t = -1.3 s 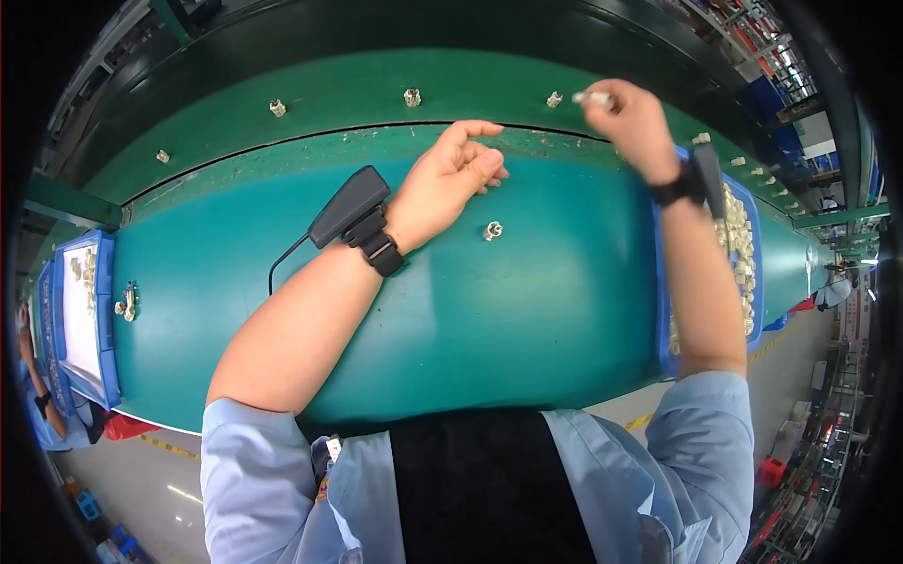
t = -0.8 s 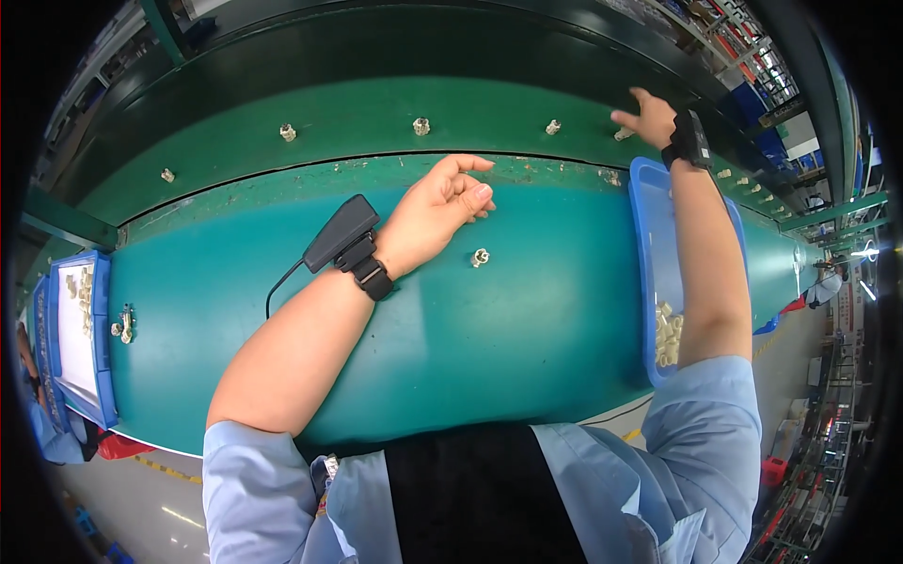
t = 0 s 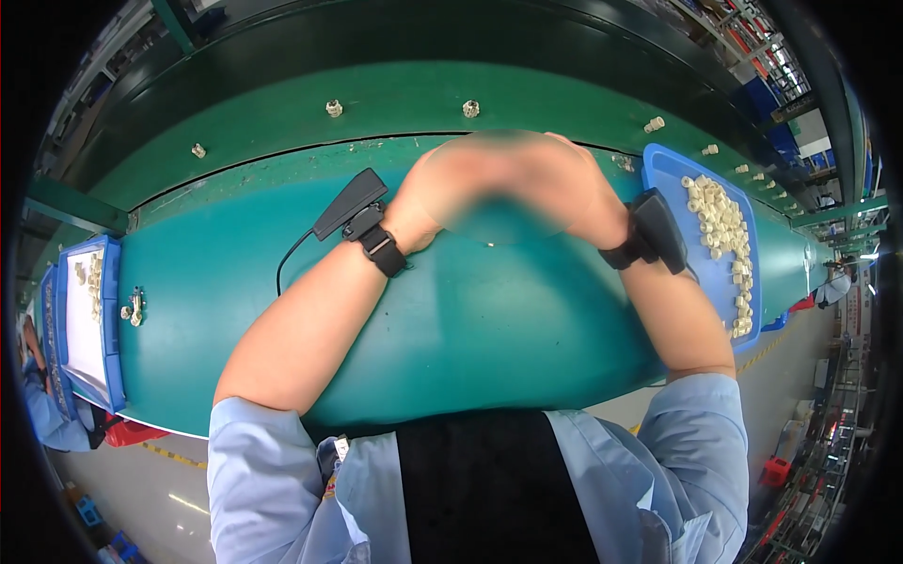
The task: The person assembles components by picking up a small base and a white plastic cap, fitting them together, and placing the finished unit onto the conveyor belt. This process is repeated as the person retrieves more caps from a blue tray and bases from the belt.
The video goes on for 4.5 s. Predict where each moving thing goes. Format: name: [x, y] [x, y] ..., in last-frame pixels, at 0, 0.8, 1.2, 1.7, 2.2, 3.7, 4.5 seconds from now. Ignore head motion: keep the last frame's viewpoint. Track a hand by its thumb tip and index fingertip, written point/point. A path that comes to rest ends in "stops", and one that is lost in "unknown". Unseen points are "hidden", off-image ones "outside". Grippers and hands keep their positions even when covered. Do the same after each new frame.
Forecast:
small base with metal contacts: hidden [506, 171] [508, 171] [507, 161] [502, 163] [505, 175] [577, 96]
white plastic cap: hidden [662, 210] [529, 178] [524, 170] [524, 165] [516, 176] hidden
right hand: [509, 179]/[496, 151] [663, 216]/[664, 210] [566, 180]/[563, 150] [531, 183]/[523, 158] [528, 173]/[526, 167] [521, 191]/[516, 167] [578, 94]/[586, 87]

